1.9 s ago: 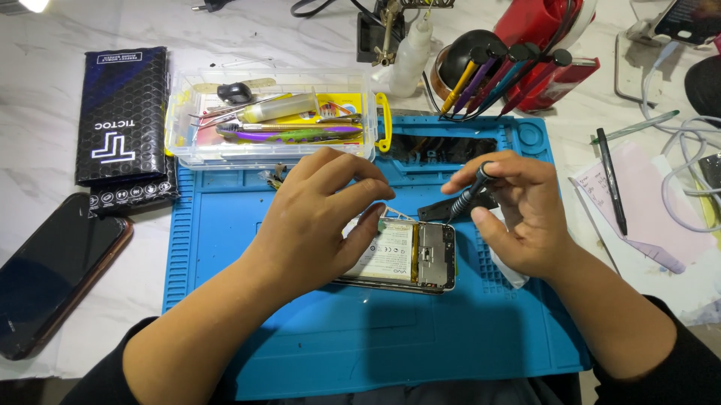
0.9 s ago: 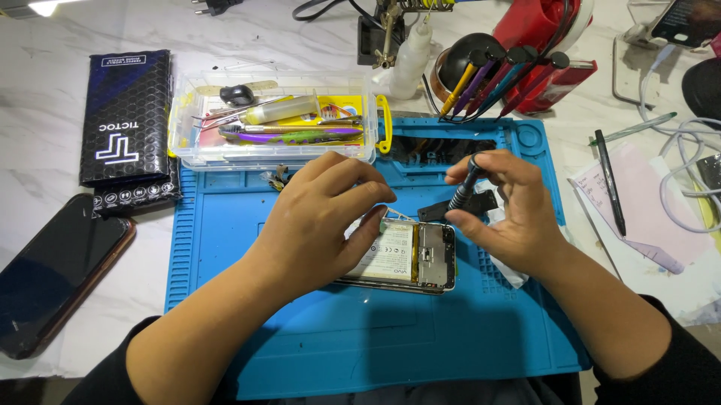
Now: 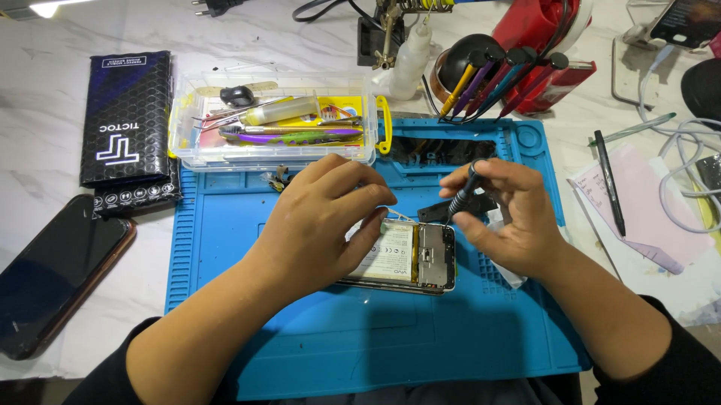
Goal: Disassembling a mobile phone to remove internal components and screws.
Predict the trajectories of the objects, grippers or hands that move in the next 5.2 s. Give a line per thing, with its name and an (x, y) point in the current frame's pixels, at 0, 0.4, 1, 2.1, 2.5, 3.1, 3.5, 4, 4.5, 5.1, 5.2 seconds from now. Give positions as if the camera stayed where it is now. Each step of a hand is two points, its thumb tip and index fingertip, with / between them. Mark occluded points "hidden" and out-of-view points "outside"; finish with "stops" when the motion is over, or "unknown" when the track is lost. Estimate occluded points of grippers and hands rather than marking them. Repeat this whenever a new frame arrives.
left hand: (381, 210)/(391, 207) (382, 211)/(391, 206) (382, 212)/(391, 205) (382, 212)/(392, 208) (382, 212)/(392, 209) (404, 234)/(406, 227) (400, 231)/(403, 223) stops
right hand: (459, 219)/(480, 172) (449, 219)/(476, 171) (452, 217)/(473, 175) (455, 210)/(473, 159) (453, 207)/(473, 152) (455, 209)/(480, 157) (452, 210)/(478, 158) (449, 215)/(472, 161) (451, 212)/(475, 161) (451, 218)/(473, 166) (454, 216)/(472, 168)

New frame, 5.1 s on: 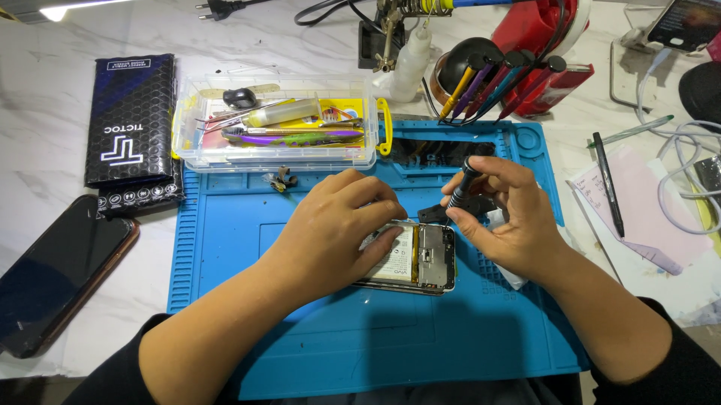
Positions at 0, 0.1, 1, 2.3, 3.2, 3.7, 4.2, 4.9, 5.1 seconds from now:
right hand: (451, 217)/(473, 166) (455, 215)/(472, 167) (450, 218)/(480, 170) (466, 218)/(483, 178) (458, 219)/(483, 171) (450, 233)/(482, 184) (476, 216)/(489, 178) (461, 216)/(481, 163) (450, 235)/(474, 184)

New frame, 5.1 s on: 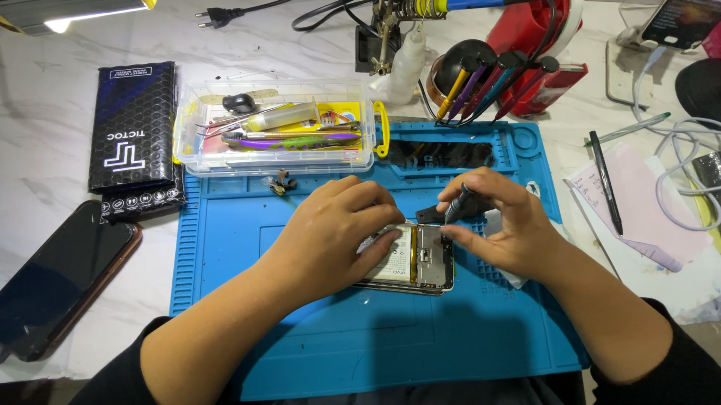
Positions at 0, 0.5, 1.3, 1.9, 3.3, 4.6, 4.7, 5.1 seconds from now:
gray precision screwdriver: (457, 205) (463, 195) (468, 221) (505, 201) (464, 326) (470, 333) stops
left hand: (396, 235)/(401, 224) (396, 235)/(401, 224) (416, 247)/(408, 242) (386, 214)/(377, 205) (394, 299)/(423, 222) (393, 301)/(415, 231) stops
right hand: (446, 234)/(468, 183) (455, 219)/(477, 162) (443, 255)/(506, 201) (471, 226)/(549, 190) (452, 339)/(449, 330) (450, 338)/(464, 343) stops

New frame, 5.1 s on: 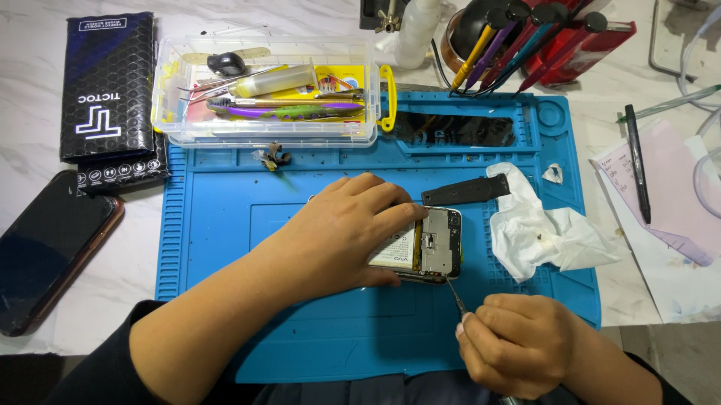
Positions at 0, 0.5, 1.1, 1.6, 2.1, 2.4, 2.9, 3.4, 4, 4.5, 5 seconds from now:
gray precision screwdriver: (475, 331) (540, 256) (500, 238) (460, 222) (475, 211) (476, 220) (481, 207) (477, 206) (481, 204) (476, 213) (479, 210)
left hand: (391, 289)/(422, 216) (394, 283)/(429, 241) stops
right hand: (454, 333)/(465, 342) (503, 263)/(609, 241) (473, 251)/(545, 236) (446, 255)/(468, 207) (467, 233)/(494, 193) (464, 248)/(498, 204) (493, 219)/(499, 180) (476, 224)/(495, 179) (471, 225)/(501, 174) (462, 247)/(494, 186) (490, 224)/(499, 181)

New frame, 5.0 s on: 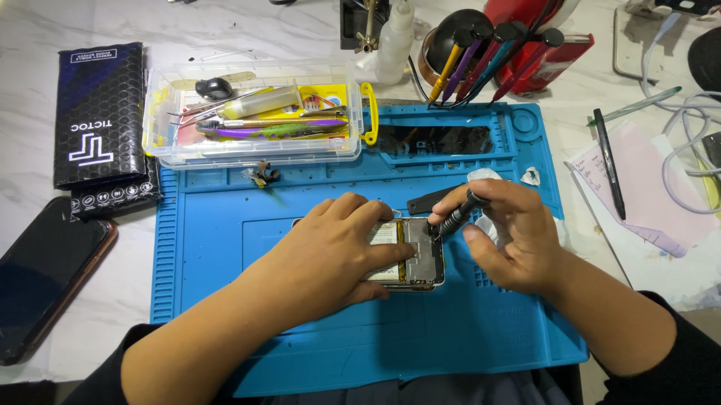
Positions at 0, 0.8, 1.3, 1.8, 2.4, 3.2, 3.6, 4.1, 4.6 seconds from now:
gray precision screwdriver: (456, 217) (476, 207) (527, 184) (500, 186) (495, 211) (515, 212) (481, 248) (479, 254) (476, 258)
silver and black motherboard cover plate: (424, 251) (425, 254) (436, 247) (376, 185) stops
left hand: (382, 298)/(410, 251) (418, 292)/(421, 231) (442, 293)/(426, 226) (359, 198)/(385, 186) (398, 211)/(375, 216) (395, 244)/(399, 249) (381, 240)/(405, 250) (396, 279)/(406, 254) (400, 281)/(405, 262)
right hand: (468, 229)/(472, 189) (465, 233)/(501, 181) (502, 200)/(580, 153) (472, 204)/(531, 160) (465, 230)/(532, 192) (480, 222)/(511, 204) (458, 256)/(477, 246) (450, 253)/(468, 255) (447, 259)/(466, 261)

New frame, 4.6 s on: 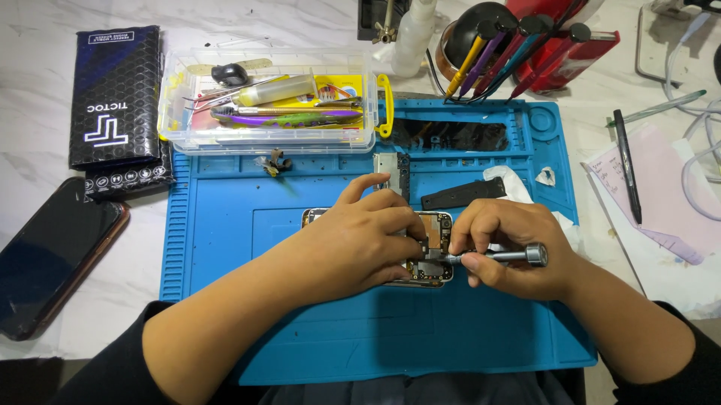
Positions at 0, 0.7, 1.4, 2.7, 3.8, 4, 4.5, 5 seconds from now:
gray precision screwdriver: (493, 256) (503, 264) (511, 248) (484, 241) (473, 217) (472, 209) (467, 198) (476, 199)
left hand: (413, 276)/(418, 257) (418, 276)/(414, 267) (400, 277)/(412, 220) (391, 233)/(388, 217) (389, 284)/(397, 219) stops
right hand: (463, 256)/(483, 259) (473, 267)/(491, 264) (486, 242)/(503, 245) (464, 244)/(472, 238) (461, 219)/(466, 213) (465, 215)/(464, 208) (470, 197)/(475, 197) (480, 196)/(477, 194)

